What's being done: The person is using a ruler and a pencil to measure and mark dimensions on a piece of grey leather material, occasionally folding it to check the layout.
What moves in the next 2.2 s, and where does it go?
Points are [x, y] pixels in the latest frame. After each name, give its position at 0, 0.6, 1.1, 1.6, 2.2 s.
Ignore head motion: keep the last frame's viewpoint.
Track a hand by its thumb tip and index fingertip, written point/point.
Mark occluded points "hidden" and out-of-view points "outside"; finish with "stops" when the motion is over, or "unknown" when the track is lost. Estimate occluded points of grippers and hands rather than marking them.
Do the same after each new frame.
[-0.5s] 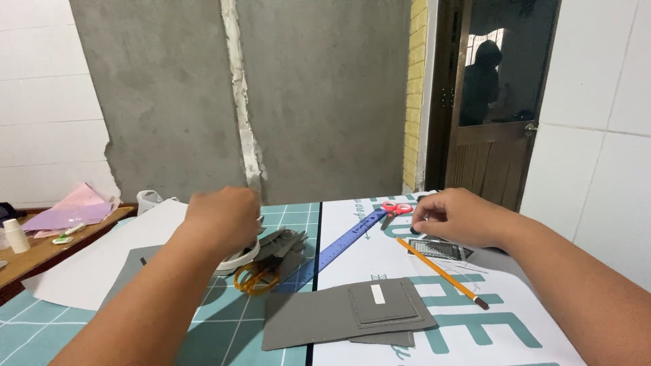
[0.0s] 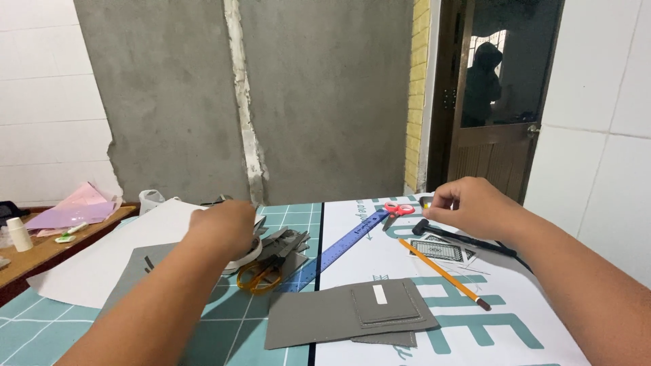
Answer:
metal pronged stitching chisel: hidden hidden [380, 240] [372, 271] [368, 277]
left hand: [237, 236]/[239, 241] [354, 229]/[364, 200] [362, 304]/[364, 300] [360, 312]/[351, 301] [360, 314]/[355, 302]
right hand: [428, 215]/[430, 220] [363, 240]/[372, 230] [368, 256]/[376, 261] [357, 284]/[367, 290] [357, 293]/[365, 297]

